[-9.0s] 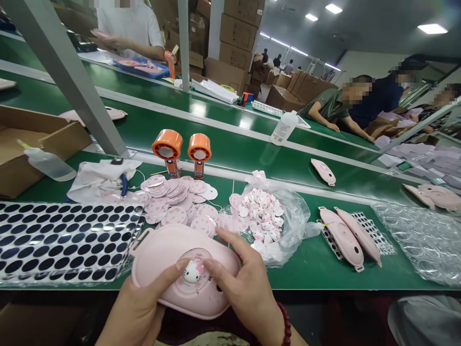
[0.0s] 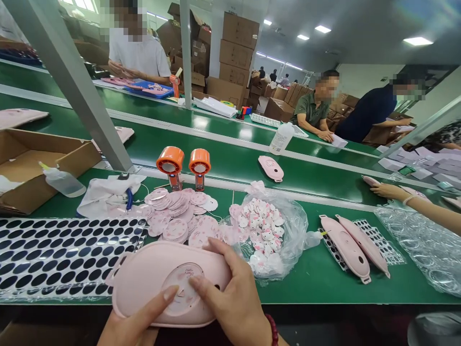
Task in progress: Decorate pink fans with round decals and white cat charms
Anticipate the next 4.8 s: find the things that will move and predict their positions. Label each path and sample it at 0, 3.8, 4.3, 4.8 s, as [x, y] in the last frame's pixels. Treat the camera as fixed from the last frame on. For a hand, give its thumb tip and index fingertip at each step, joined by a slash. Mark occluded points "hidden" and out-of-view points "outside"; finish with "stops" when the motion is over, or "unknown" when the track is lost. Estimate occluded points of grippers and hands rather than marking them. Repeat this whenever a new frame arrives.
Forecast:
pink fan shell: [171, 283] hidden hidden [175, 272]
round pink decal: [183, 288] hidden hidden [184, 269]
right hand: [196, 276]/[207, 242] [310, 235]/[323, 229] [247, 223]/[242, 216] [187, 275]/[186, 263]

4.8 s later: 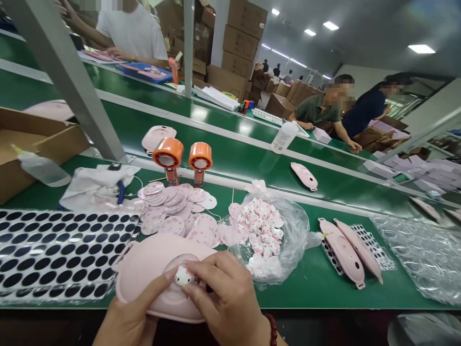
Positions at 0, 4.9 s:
pink fan shell: [169, 277] [346, 184]
right hand: [184, 285]/[184, 270] [146, 341]/[161, 285]

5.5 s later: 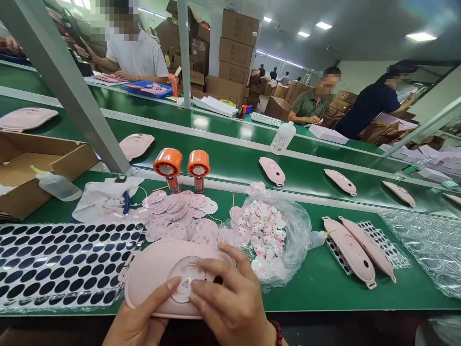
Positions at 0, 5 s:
right hand: [194, 293]/[195, 288] [246, 233]/[242, 228]

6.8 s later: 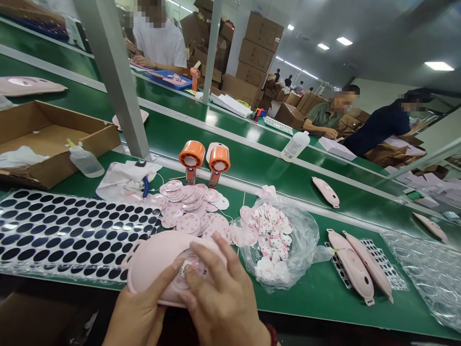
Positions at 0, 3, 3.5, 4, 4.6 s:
pink fan shell: [176, 268] [383, 201] stops
round pink decal: hidden [217, 237] [205, 283] [209, 273] [212, 280]
right hand: [186, 284]/[185, 266] [217, 248]/[208, 248] [223, 305]/[208, 301] outside/[201, 299] [224, 271]/[232, 247]

